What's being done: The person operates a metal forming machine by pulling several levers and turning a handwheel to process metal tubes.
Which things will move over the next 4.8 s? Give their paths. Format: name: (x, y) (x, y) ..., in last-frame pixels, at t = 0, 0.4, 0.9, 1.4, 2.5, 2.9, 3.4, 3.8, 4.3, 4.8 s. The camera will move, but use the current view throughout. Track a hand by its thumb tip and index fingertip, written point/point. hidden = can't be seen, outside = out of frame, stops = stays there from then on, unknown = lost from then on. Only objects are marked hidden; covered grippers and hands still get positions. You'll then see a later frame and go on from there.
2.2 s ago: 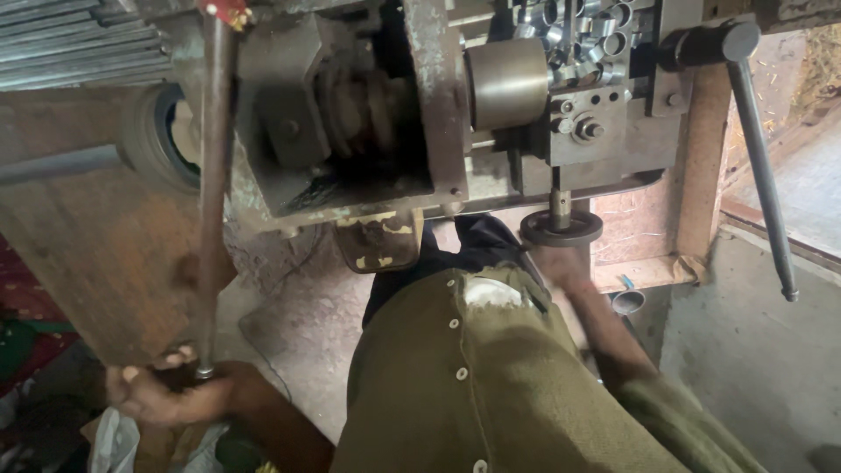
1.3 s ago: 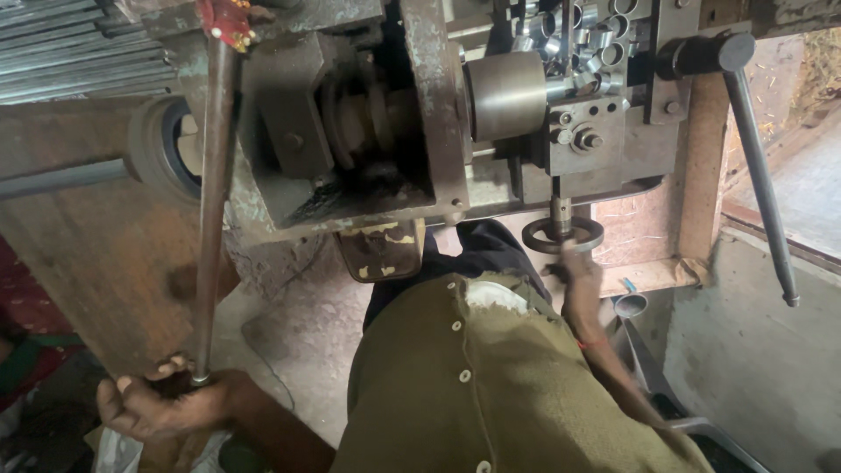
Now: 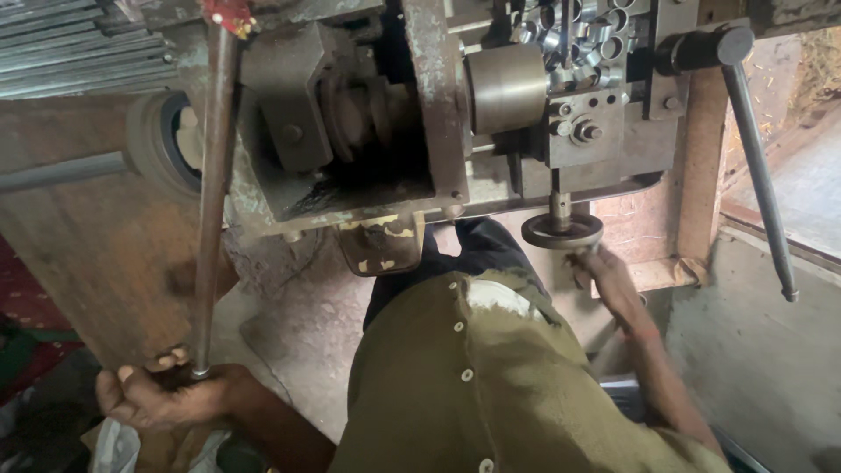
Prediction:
left hand: (152, 363)/(125, 366) (159, 366)/(130, 364) (143, 362)/(117, 363) (146, 360)/(120, 362) (143, 364)/(126, 355) (136, 370)/(131, 353) (140, 363)/(117, 359) (146, 357)/(118, 361) (150, 361)/(124, 361) (160, 358)/(129, 365)
right hand: (574, 253)/(564, 255) (549, 243)/(546, 238) (539, 246)/(537, 240) (621, 227)/(580, 226) (530, 248)/(530, 254) (542, 251)/(539, 244) (567, 242)/(553, 245) (620, 228)/(580, 225) (556, 241)/(548, 243) (538, 253)/(535, 254)

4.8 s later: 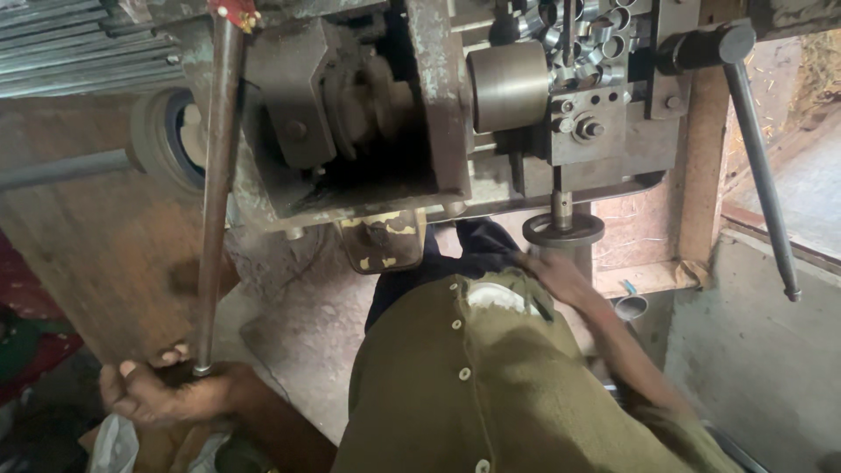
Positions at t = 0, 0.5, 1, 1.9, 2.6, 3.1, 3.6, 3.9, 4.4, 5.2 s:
left hand: (159, 355)/(128, 363) (152, 358)/(125, 356) (150, 358)/(122, 360) (147, 355)/(123, 360) (186, 351)/(146, 366) (142, 365)/(118, 364) (141, 374)/(125, 360) (140, 370)/(129, 360) (148, 364)/(130, 357) (152, 362)/(123, 368)
right hand: (537, 250)/(534, 251) (560, 253)/(550, 254) (589, 229)/(567, 229) (537, 235)/(542, 228) (551, 233)/(547, 228) (541, 241)/(540, 231) (618, 226)/(579, 224) (625, 224)/(583, 243) (539, 231)/(540, 226) (539, 254)/(538, 244)

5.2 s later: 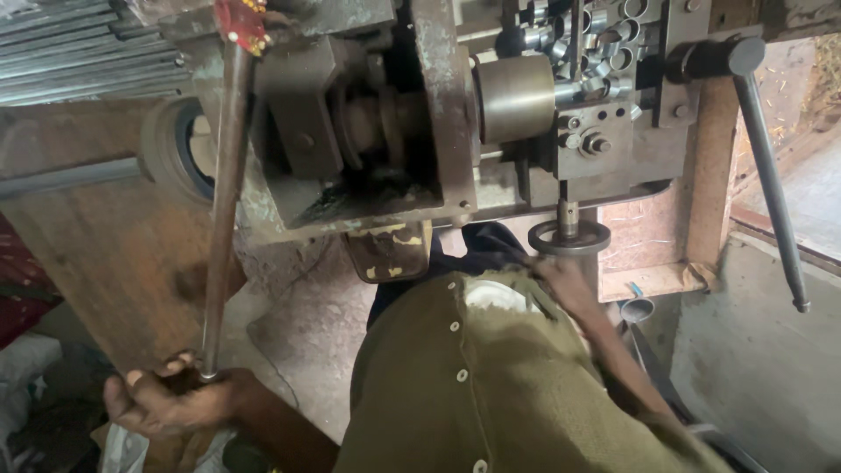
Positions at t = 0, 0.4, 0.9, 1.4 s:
left hand: (158, 365)/(129, 372) (152, 371)/(128, 368) (150, 366)/(131, 366) (132, 383)/(130, 361)
right hand: (542, 258)/(542, 248) (549, 250)/(540, 257) (627, 231)/(585, 234) (590, 235)/(573, 254)

